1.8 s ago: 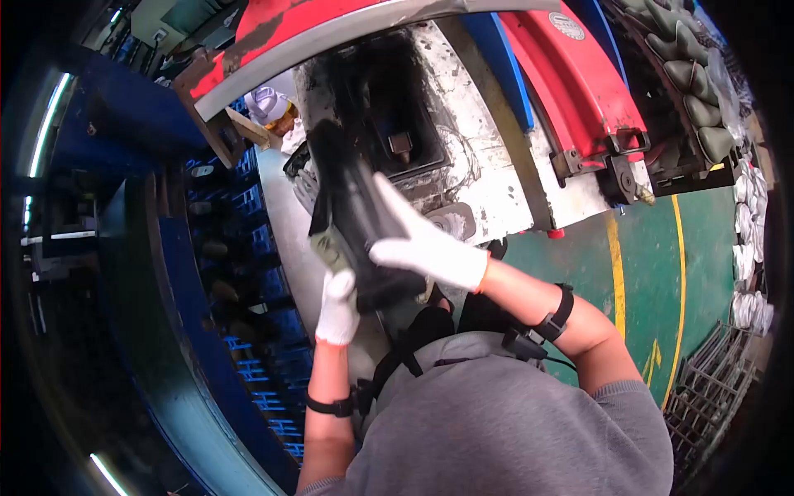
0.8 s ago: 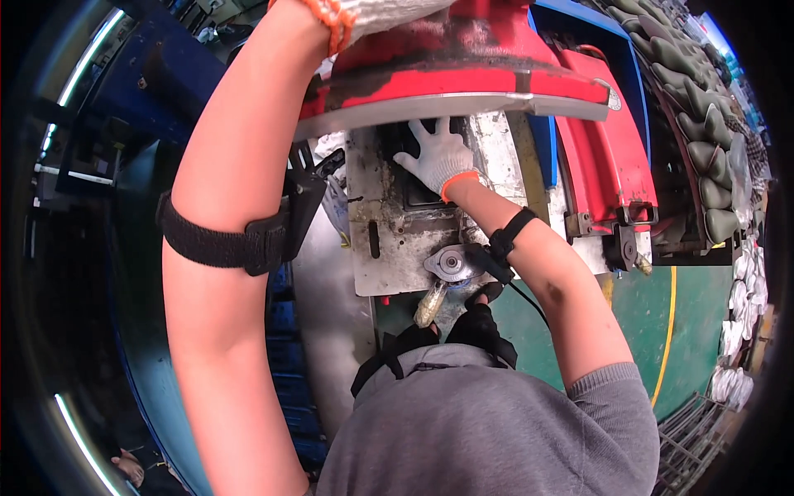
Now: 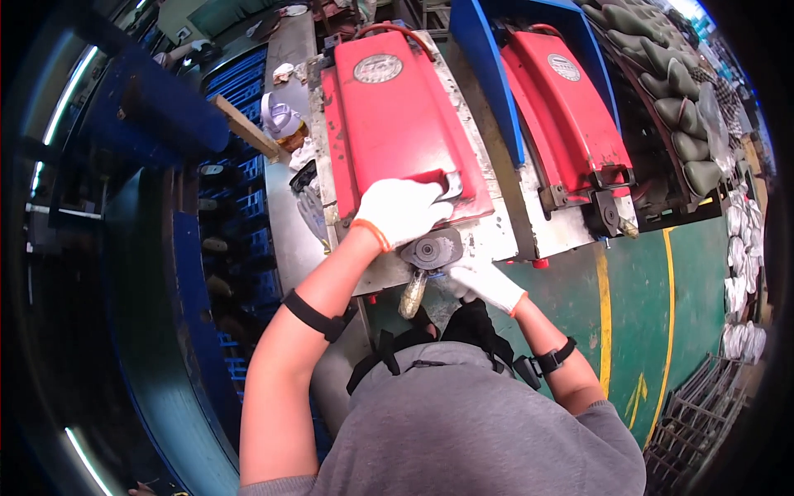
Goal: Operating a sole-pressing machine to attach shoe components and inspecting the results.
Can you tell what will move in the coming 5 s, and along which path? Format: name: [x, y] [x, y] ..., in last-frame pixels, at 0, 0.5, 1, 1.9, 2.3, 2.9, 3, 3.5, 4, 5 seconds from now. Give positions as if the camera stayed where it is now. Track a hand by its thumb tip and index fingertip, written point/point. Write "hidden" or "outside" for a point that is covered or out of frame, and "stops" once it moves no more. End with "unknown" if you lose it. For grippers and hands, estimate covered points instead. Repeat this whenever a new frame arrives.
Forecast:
red press lid with white round label: [568, 112] [568, 112] [568, 112] [568, 112] [568, 112] [568, 112] [568, 112] [572, 115] [566, 114] [637, 39]
tape-wrapped locking lever with silver cam: [423, 272] [431, 275] [472, 257] stops
tape-wrapped locking lever with dark cam: [617, 219] [617, 219] [617, 219] [617, 219] [617, 219] [617, 219] [617, 219] [610, 218] [605, 231] [605, 234]
left hand: [448, 207]/[427, 205] [445, 217]/[424, 212] [436, 211]/[420, 203] [656, 140]/[657, 115] unknown
right hand: [452, 271]/[450, 276] [413, 281]/[395, 286] [523, 242]/[516, 243] [613, 211]/[611, 222] [613, 207]/[612, 220] [611, 207]/[610, 220] [614, 206]/[613, 218] [613, 207]/[611, 218] [587, 262]/[598, 242] [587, 129]/[582, 124]

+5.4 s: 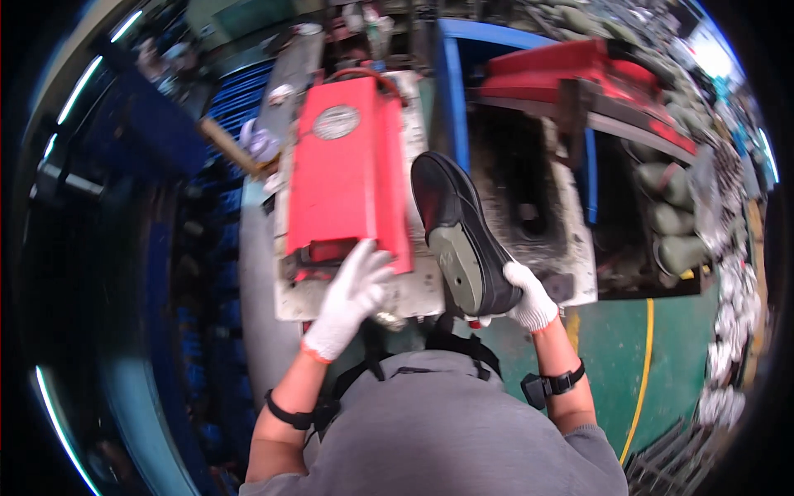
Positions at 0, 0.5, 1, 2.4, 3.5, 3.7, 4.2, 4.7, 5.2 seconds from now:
red press lid with white round label: [589, 87] [589, 87] [589, 87] [589, 87] [589, 87] [589, 87] [621, 114] [621, 116] [566, 153]
black rubber shoe with olive last: [462, 238] [258, 319] [217, 342] [206, 326] hidden hidden hidden hidden hidden
black rubber shoe with olive last: hidden hidden hidden [229, 387] [409, 234] [520, 208] [535, 194] [539, 197] hidden
left hand: [376, 286]/[369, 242] [247, 341]/[253, 324] [217, 335]/[209, 337] [229, 385]/[234, 385] [366, 294]/[377, 253] [452, 207]/[444, 154] [651, 114]/[619, 34] [644, 88]/[643, 48] [607, 203]/[631, 168]
right hand: [509, 265]/[480, 249] [321, 314]/[312, 277] [365, 305]/[350, 284] [374, 299]/[360, 279] [419, 301]/[442, 240] [527, 236]/[544, 199] [524, 203]/[544, 174] [520, 208]/[544, 178] [587, 264]/[589, 261]

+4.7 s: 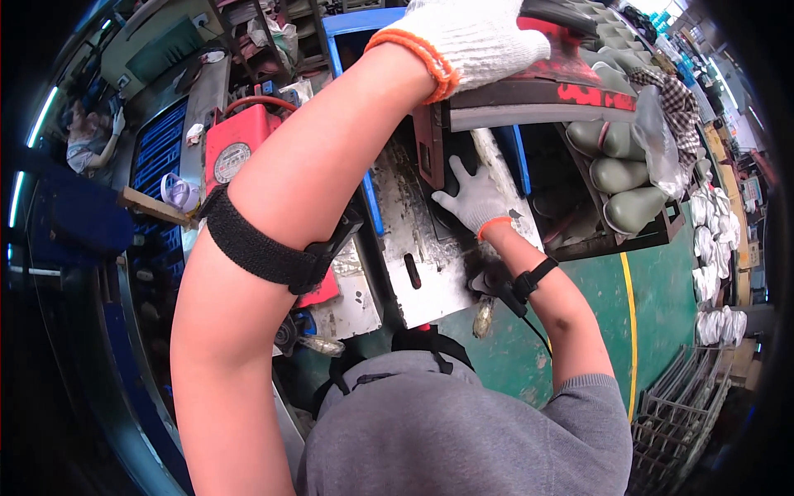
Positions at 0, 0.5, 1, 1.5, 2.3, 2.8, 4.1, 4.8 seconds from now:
red press lid with white round label: [540, 68] [489, 122] [451, 156] [452, 153] [453, 159] stops
tape-wrapped locking lever with dark cam: [485, 301] [485, 301] [487, 296] [499, 287] [507, 282] stops
left hand: [536, 34]/outside [518, 184]/[540, 137] [463, 257]/[487, 243] [458, 255]/[483, 242] [392, 281]/[399, 253] [300, 291]/[283, 288] [297, 282]/[281, 292] [300, 287]/[282, 295]
right hand: [437, 198]/[459, 158] [526, 238]/[529, 233] [491, 299]/[466, 301] [518, 283]/[504, 296] [405, 309]/[403, 314] [311, 340]/[321, 316] [303, 334]/[312, 318] [298, 324]/[308, 306]

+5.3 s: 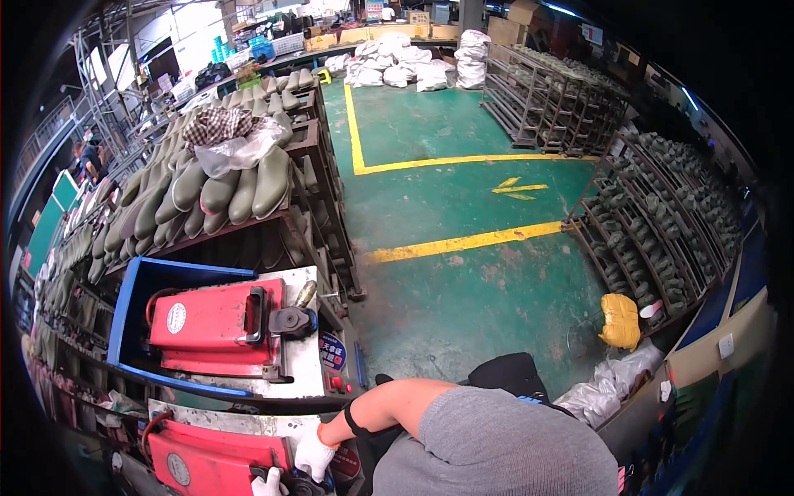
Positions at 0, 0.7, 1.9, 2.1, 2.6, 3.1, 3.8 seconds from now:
tape-wrapped locking lever with silver cam: [301, 484] [301, 484] [301, 484] [301, 484] [301, 484] [314, 484] outside
right hand: [322, 482]/[312, 471] [321, 482]/[314, 471] [320, 482]/[313, 471] [321, 482]/[313, 471] [320, 482]/[313, 469] [323, 491]/[331, 479] outside/[362, 492]

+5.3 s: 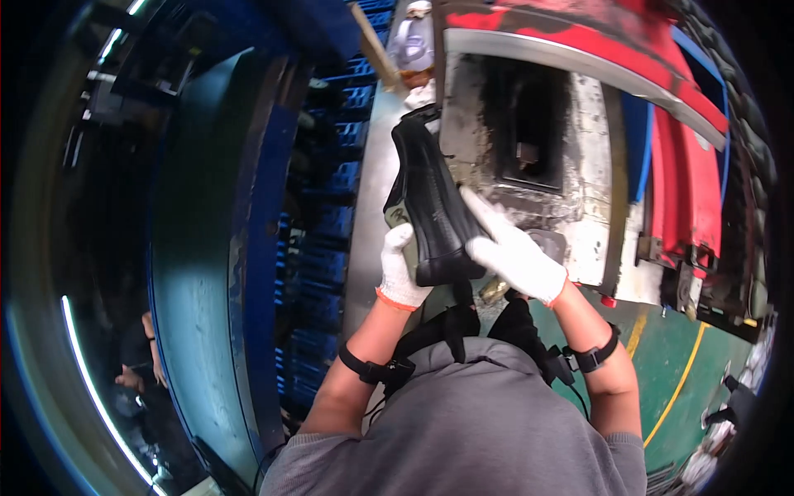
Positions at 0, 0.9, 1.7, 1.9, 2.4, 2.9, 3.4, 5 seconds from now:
red press lid with grey round label: [583, 43] [583, 43] [583, 43] [583, 43] [583, 43] [583, 43] [591, 43] [530, 107]
tape-wrapped locking lever with silver cam: [515, 273] [515, 273] [515, 273] [515, 273] [515, 273] [515, 273] [515, 273] [541, 259]
black rubber shoe with olive last: [431, 205] [281, 250] [290, 249] [290, 249] hidden hidden hidden hidden
black rubber shoe with olive last: hidden hidden [282, 331] [304, 320] [431, 208] [513, 134] [512, 142] hidden
left hand: [403, 224]/[432, 202] [278, 260]/[268, 260] [270, 330]/[277, 318] [295, 327]/[306, 314] [397, 249]/[428, 227] [367, 128]/[305, 66] unknown
right hand: [467, 246]/[469, 194] [505, 229]/[502, 218] [499, 231]/[504, 226] [505, 233]/[509, 229] [447, 257]/[462, 187] [500, 132]/[523, 95] [492, 134]/[524, 97] [548, 264]/[537, 269]

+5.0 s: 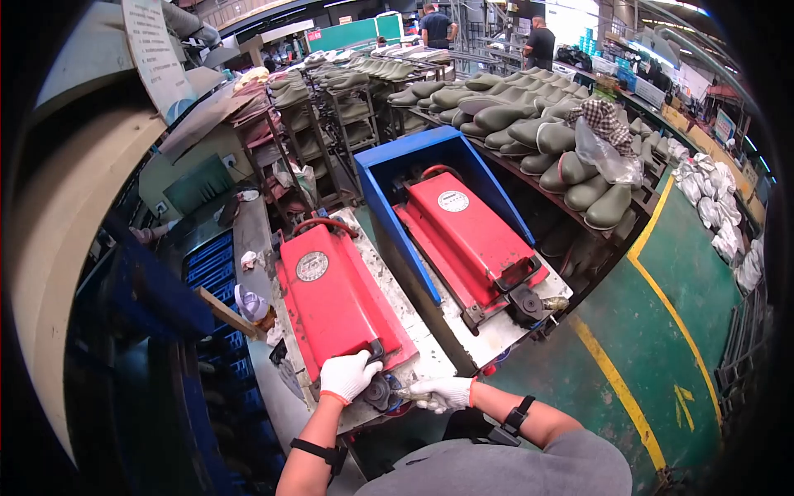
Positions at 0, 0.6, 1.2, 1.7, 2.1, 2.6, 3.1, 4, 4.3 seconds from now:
tape-wrapped locking lever with silver cam: [392, 393] [372, 382] [372, 382] [372, 382] [372, 382] [372, 382] [372, 382] [372, 382] hidden
left hand: [382, 364]/[364, 362] [450, 318]/[442, 304] [505, 315]/[511, 285] [508, 303]/[518, 276] [507, 302]/[518, 275] [511, 303]/[519, 274] [534, 260]/[540, 218] [478, 221]/[498, 152] [460, 299]/[451, 270]
right hand: [412, 390]/[411, 398] [547, 293]/[552, 295] [543, 298]/[547, 311] [538, 297]/[542, 308] [538, 297]/[541, 305] [539, 295]/[542, 303] [540, 297]/[541, 305] [537, 295]/[537, 300] [546, 291]/[549, 298]

